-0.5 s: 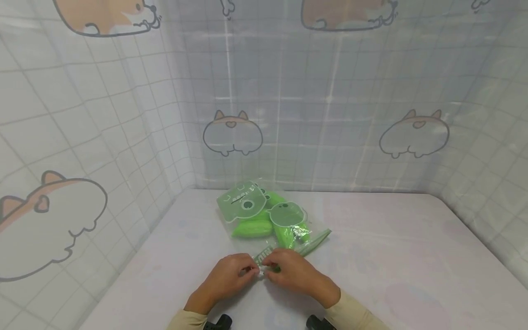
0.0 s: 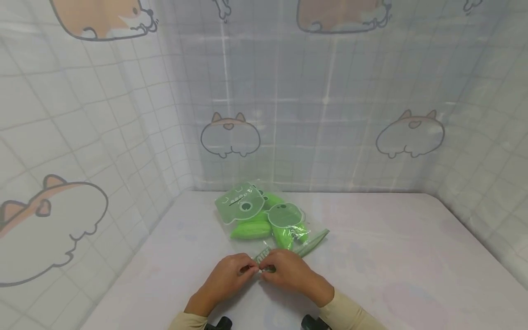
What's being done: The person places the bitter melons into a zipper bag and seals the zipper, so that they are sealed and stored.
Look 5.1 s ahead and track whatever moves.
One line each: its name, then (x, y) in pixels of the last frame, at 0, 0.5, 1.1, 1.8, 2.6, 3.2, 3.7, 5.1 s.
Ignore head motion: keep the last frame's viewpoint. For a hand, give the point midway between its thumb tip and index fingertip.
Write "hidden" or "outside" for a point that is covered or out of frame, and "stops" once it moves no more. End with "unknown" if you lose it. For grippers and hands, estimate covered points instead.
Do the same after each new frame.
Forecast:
right hand: (252, 276) (251, 276) (251, 274) (255, 271) (265, 267) (266, 266) (266, 267) (274, 265)

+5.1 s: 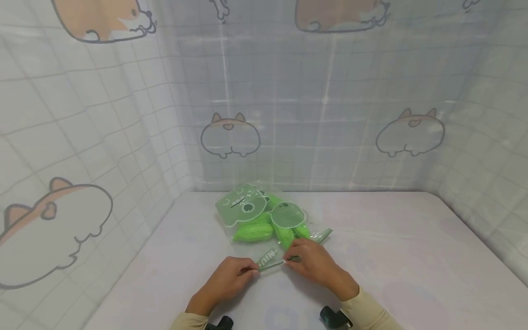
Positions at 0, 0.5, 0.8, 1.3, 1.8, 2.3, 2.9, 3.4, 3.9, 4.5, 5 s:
right hand: (278, 266) (281, 264) (281, 263) (282, 262) (283, 261) (286, 260) (288, 258) (291, 257) (294, 255) (298, 253) (302, 250)

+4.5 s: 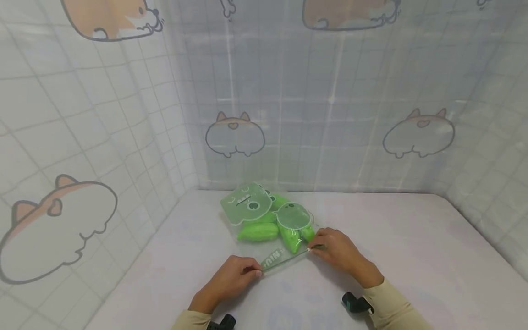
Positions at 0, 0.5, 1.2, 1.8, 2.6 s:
right hand: (303, 253) (307, 250) (317, 244) (322, 242) (326, 237)

